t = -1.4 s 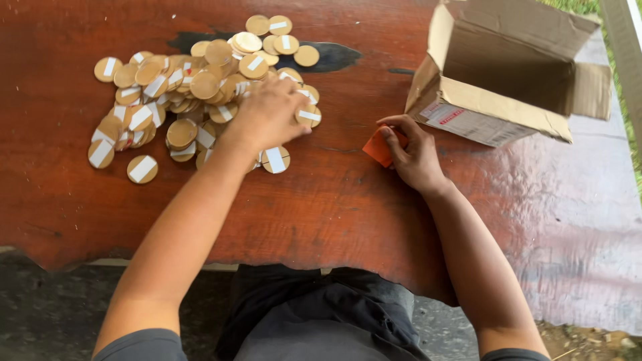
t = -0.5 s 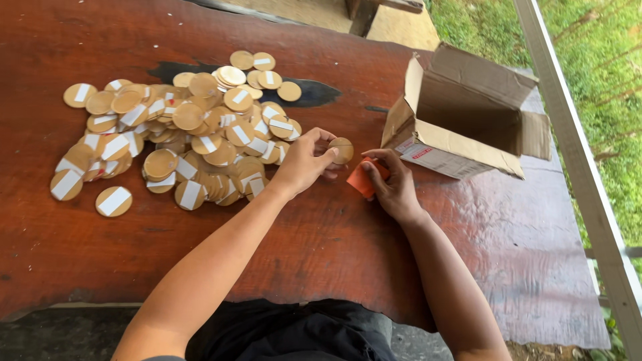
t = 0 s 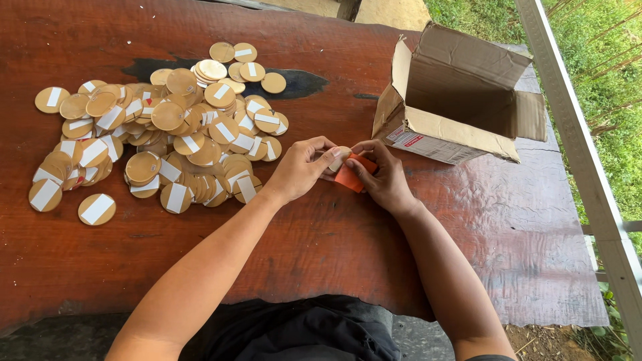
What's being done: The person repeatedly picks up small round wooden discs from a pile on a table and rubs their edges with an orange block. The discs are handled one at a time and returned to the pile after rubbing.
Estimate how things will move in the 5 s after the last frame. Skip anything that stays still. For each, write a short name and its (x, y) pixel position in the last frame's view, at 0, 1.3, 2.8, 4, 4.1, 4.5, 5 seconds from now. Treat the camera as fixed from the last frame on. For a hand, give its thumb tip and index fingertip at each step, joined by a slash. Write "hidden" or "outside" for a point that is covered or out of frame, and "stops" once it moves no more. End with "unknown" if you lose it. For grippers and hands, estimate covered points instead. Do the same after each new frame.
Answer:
orange sanding block: (353, 173) (358, 158) (359, 162) (360, 157) (365, 153) (355, 167) (355, 167)
round wooden disc: (339, 158) (339, 153) (341, 158) (340, 165) (347, 170) (346, 153) (345, 156)
left hand: (336, 148)/(343, 149) (343, 161)/(346, 150) (340, 157)/(345, 151) (341, 156)/(348, 149) (343, 166)/(350, 159) (342, 155)/(347, 147) (341, 159)/(350, 153)
right hand: (352, 158)/(357, 149) (350, 162)/(359, 148) (347, 166)/(349, 149) (346, 166)/(348, 138) (357, 155)/(359, 133) (341, 173)/(345, 139) (342, 170)/(344, 141)

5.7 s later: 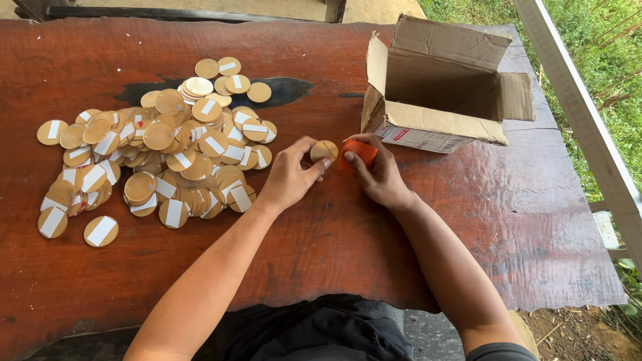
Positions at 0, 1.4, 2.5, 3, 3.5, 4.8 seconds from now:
orange sanding block: (358, 153) (354, 156) (346, 159) (353, 151) (345, 161) (350, 155)
round wooden disc: (324, 152) (335, 169) (328, 163) (335, 167) (332, 152) (331, 157)
left hand: (326, 161)/(326, 145) (334, 159)/(330, 178) (327, 150)/(327, 175) (327, 162)/(333, 166) (324, 157)/(331, 160) (321, 156)/(333, 155)
right hand: (349, 152)/(348, 140) (344, 151)/(341, 143) (340, 156)/(337, 155) (344, 152)/(343, 160) (337, 164)/(339, 147) (342, 154)/(341, 143)

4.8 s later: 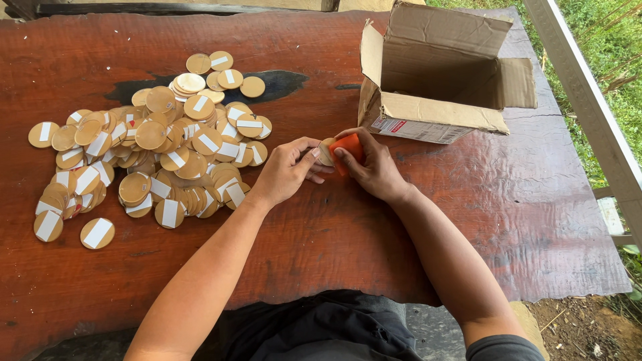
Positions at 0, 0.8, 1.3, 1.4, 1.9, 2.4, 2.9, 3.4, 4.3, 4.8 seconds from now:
orange sanding block: (347, 149) (355, 138) (353, 142) (353, 143) (350, 147) stops
round wooden disc: (327, 151) (303, 138) hidden hidden hidden hidden hidden hidden hidden hidden
round wooden disc: (199, 106) (199, 106) (199, 106) (199, 106) (189, 93) (179, 78) (312, 138) (328, 141) stops
left hand: (317, 151)/(330, 149) (299, 119)/(305, 137) (432, 71)/(419, 73) (444, 63)/(425, 66) (206, 105)/(197, 96) (175, 75)/(173, 79) (306, 146)/(303, 133) (329, 153)/(324, 142) (328, 154)/(323, 144) (334, 161)/(334, 150)
right hand: (339, 149)/(338, 137) (353, 134)/(350, 128) (356, 154)/(362, 165) (358, 159)/(367, 168) (346, 146)/(344, 139) (343, 149)/(341, 142) (347, 146)/(346, 142) (340, 149)/(344, 138) (333, 156)/(333, 138) (335, 151)/(335, 132)

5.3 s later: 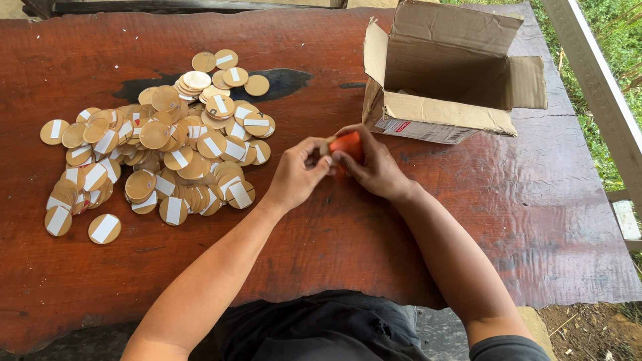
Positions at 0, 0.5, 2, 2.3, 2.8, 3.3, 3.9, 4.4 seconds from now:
round wooden disc: (330, 145) (326, 147) (337, 158) (330, 148) (329, 160) (328, 159) (326, 150) (328, 163)
left hand: (333, 163)/(337, 153) (328, 160)/(335, 145) (331, 161)/(333, 147) (324, 151)/(325, 135) (328, 155)/(330, 148) (328, 154)/(331, 151) (321, 150)/(325, 148) (329, 161)/(331, 156)

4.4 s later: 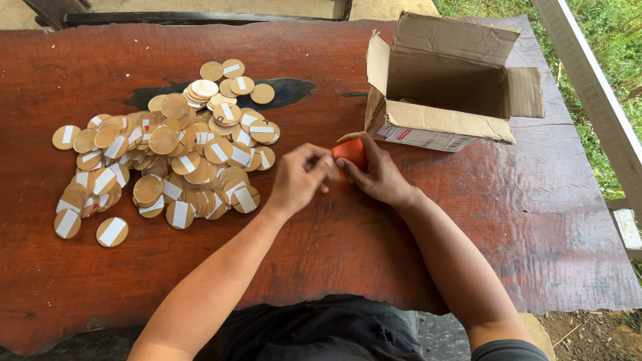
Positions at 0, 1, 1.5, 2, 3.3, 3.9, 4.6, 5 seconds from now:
orange sanding block: (349, 153) (349, 154) (350, 153) (362, 137) (359, 145) (353, 145) (354, 149) (364, 147)
round wooden disc: (332, 168) (333, 156) (334, 150) (336, 151) (437, 102) hidden hidden hidden
round wooden disc: (227, 113) (227, 113) (227, 113) (227, 113) (227, 113) (228, 110) (230, 105) (319, 149)
left hand: (333, 166)/(335, 162) (335, 165)/(332, 159) (330, 159)/(327, 156) (328, 156)/(323, 154) (409, 39)/(409, 48) (229, 126)/(224, 109) (243, 124)/(239, 103) (313, 144)/(320, 150)
right hand: (339, 161)/(340, 139) (341, 155)/(340, 132) (341, 156)/(343, 131) (358, 137)/(356, 126) (354, 150)/(354, 135) (346, 151)/(344, 134) (350, 149)/(347, 135) (360, 145)/(359, 132)

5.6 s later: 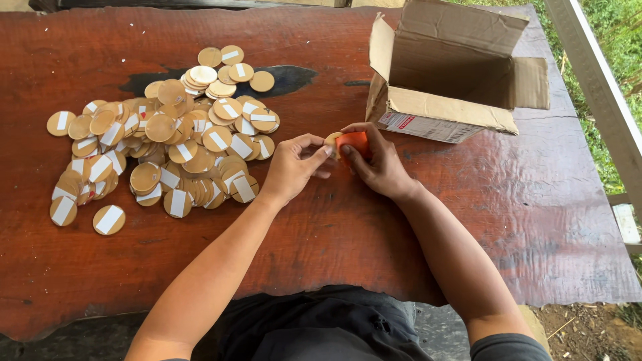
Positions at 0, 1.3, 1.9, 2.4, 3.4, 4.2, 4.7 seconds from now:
orange sanding block: (353, 143) (351, 147) (358, 140) (353, 143) (365, 137) (351, 149) (351, 148)
round wooden disc: (335, 144) (332, 141) (337, 153) (337, 158) (331, 148) (331, 149) (334, 163)
left hand: (329, 147)/(331, 143) (334, 151)/(332, 149) (338, 158)/(336, 151) (334, 158)/(336, 157) (326, 151)/(332, 152) (326, 147)/(328, 142) (331, 154)/(335, 148)
right hand: (344, 149)/(342, 132) (336, 155)/(336, 130) (342, 151)/(341, 128) (339, 154)/(335, 134) (359, 132)/(353, 127) (341, 150)/(340, 135) (340, 150)/(340, 140)

